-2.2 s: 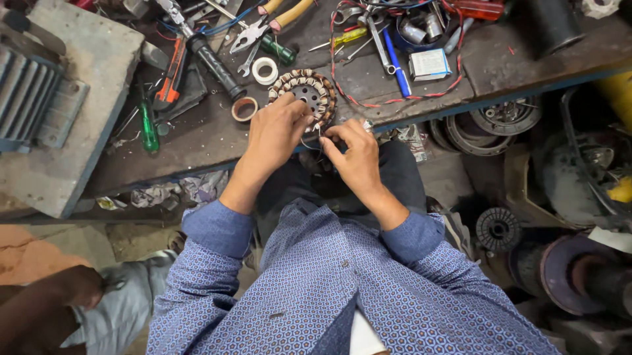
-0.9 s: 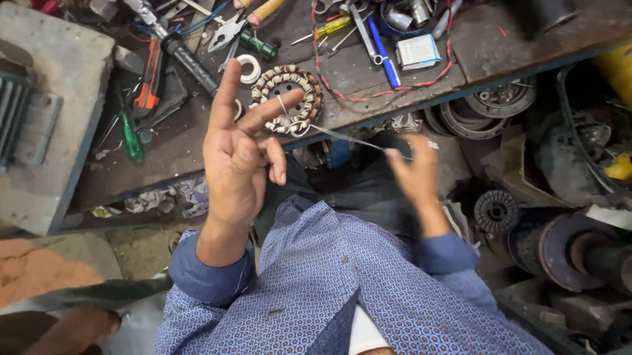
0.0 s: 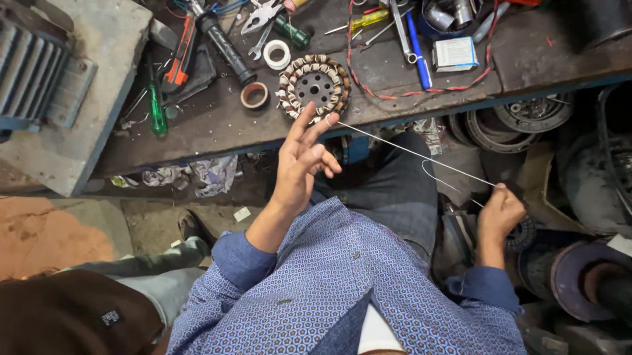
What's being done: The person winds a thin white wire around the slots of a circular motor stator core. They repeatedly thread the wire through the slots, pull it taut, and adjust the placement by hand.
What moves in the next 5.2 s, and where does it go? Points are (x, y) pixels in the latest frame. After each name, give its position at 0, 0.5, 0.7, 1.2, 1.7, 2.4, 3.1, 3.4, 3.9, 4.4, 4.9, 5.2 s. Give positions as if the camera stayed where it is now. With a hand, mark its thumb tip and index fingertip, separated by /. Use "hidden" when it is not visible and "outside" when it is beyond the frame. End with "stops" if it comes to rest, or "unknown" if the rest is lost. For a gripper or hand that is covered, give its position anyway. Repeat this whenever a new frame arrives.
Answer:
thin white wire: (415, 153) (406, 161) (401, 161) (398, 159) (400, 160) (405, 158) (398, 160) (401, 161) (422, 164) (413, 173) (367, 193) (356, 183)
left hand: (321, 147)/(312, 103) (369, 172)/(344, 122) (374, 171)/(348, 123) (330, 111)/(320, 82) (333, 147)/(308, 105) (333, 119)/(335, 110) (326, 136)/(335, 116) (330, 138)/(334, 115) (347, 156)/(338, 119) (391, 211)/(387, 160) (287, 182)/(288, 182) (239, 160)/(233, 162)
right hand: (500, 184)/(495, 204) (473, 188)/(471, 206) (470, 188)/(470, 206) (469, 187)/(468, 205) (476, 189)/(473, 205) (483, 188)/(478, 205) (462, 191)/(463, 198) (459, 193)/(463, 199) (459, 188)/(468, 199) (444, 178)/(446, 180) (479, 201)/(478, 201) (506, 191)/(507, 187)

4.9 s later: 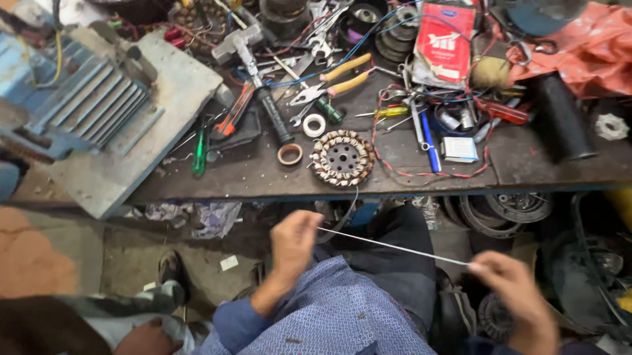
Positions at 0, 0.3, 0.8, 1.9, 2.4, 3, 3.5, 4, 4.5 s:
thin white wire: (380, 244) (372, 231) (363, 218) (340, 222) (344, 230) (339, 198) stops
left hand: (317, 218)/(317, 219) (279, 191)/(273, 192) (369, 248)/(369, 248) (351, 231)/(353, 226) (353, 214)/(355, 208) (348, 161)/(346, 156) (347, 161)/(347, 156) (347, 161)/(347, 155) (352, 164)/(352, 158)
right hand: (476, 269)/(475, 269) (501, 263)/(501, 260) (374, 247)/(374, 243) (362, 238)/(358, 232) (361, 223)/(358, 223) (371, 214)/(370, 216) (367, 216)/(364, 218) stops

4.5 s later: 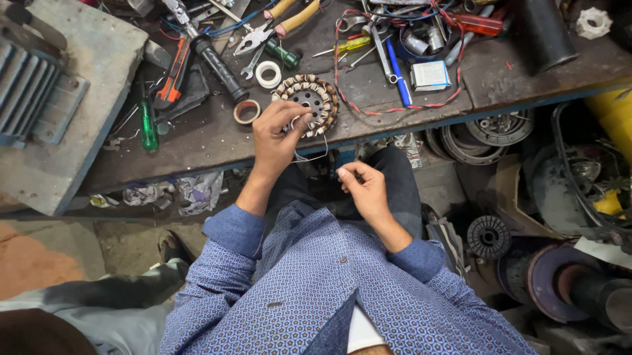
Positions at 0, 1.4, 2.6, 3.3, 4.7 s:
thin white wire: (306, 159) (324, 133) (353, 126) (341, 146) (400, 163)
left hand: (310, 116)/(308, 110) (326, 131)/(325, 123) (305, 161)/(310, 149) (335, 229)/(327, 146) (317, 120)/(314, 116)
right hand: (341, 171)/(339, 173) (328, 137)/(328, 138) (433, 153)/(437, 150) (367, 165)/(374, 154) (465, 193)/(464, 195)

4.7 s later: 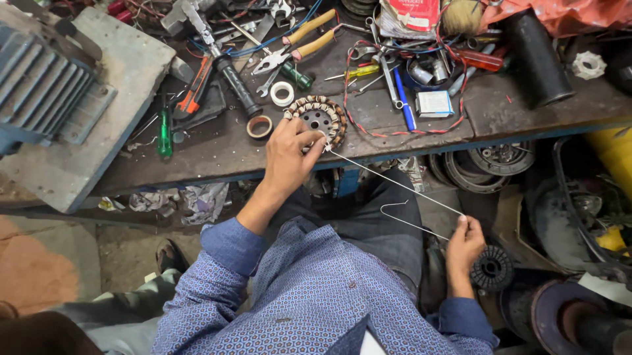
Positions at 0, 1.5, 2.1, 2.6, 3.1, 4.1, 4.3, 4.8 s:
thin white wire: (400, 184) (351, 193) (340, 168) (341, 172) (351, 178) (354, 179) (357, 192) (357, 202)
left hand: (323, 140)/(320, 136) (326, 156)/(334, 145) (320, 162)/(332, 148) (319, 162)/(331, 150) (317, 165)/(335, 154) (363, 221)/(361, 189) (312, 190)/(312, 196) (346, 278)/(357, 249)
right hand: (463, 217)/(461, 219) (357, 209)/(364, 226) (358, 193)/(346, 197) (359, 176)/(359, 195) (389, 177)/(379, 194) (376, 198)/(371, 200) (417, 196)/(414, 196) (451, 199)/(446, 186)

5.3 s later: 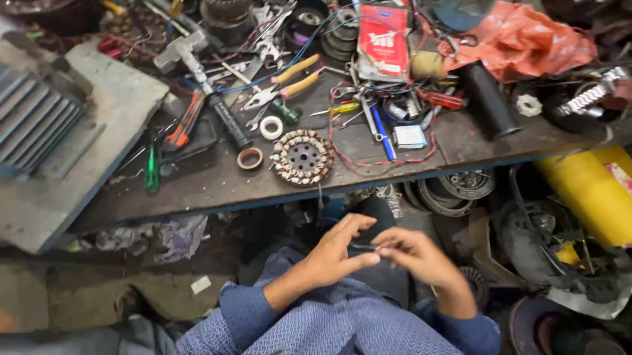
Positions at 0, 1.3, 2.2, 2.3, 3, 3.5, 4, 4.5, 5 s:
thin white wire: (363, 247) (341, 210) (317, 193) (316, 197) (299, 207) (301, 204) (297, 206) (302, 214) (303, 217)
left hand: (378, 256)/(371, 227) (336, 216)/(334, 213) (295, 163)/(294, 162) (297, 164)/(296, 164) (306, 158)/(302, 154) (311, 160)/(310, 153) (310, 158)/(306, 156) (325, 160)/(328, 151) (318, 160)/(334, 141)
right hand: (383, 250)/(375, 243) (358, 214)/(356, 210) (346, 213)/(343, 209) (342, 213)/(339, 210) (332, 197)/(332, 190) (329, 180)/(336, 177) (326, 181)/(330, 181) stops

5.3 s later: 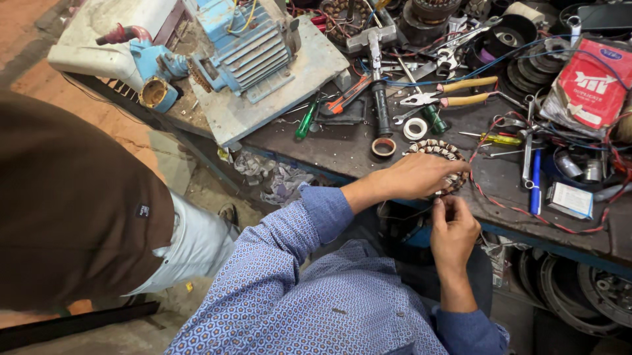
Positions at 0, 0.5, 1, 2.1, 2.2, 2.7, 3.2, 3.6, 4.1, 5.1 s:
thin white wire: (400, 220) (454, 216) (454, 239) (442, 218) (444, 216) (451, 232) (467, 246) (466, 256) stops
left hand: (446, 184)/(469, 166) (445, 176)/(475, 159) (419, 207)/(413, 204) (447, 190)/(445, 192) (454, 181)/(452, 179) (478, 151)/(484, 126) (477, 175)/(481, 154) (470, 165)/(479, 155) (453, 192)/(464, 183) (450, 188)/(456, 178)
right hand: (439, 199)/(441, 203) (531, 305)/(528, 308) (507, 296)/(515, 298) (434, 225)/(429, 224) (434, 225)/(428, 224) (478, 269)/(472, 263) (513, 302)/(510, 303) (525, 319)/(521, 321) (530, 321)/(522, 319) (523, 327)/(518, 328)

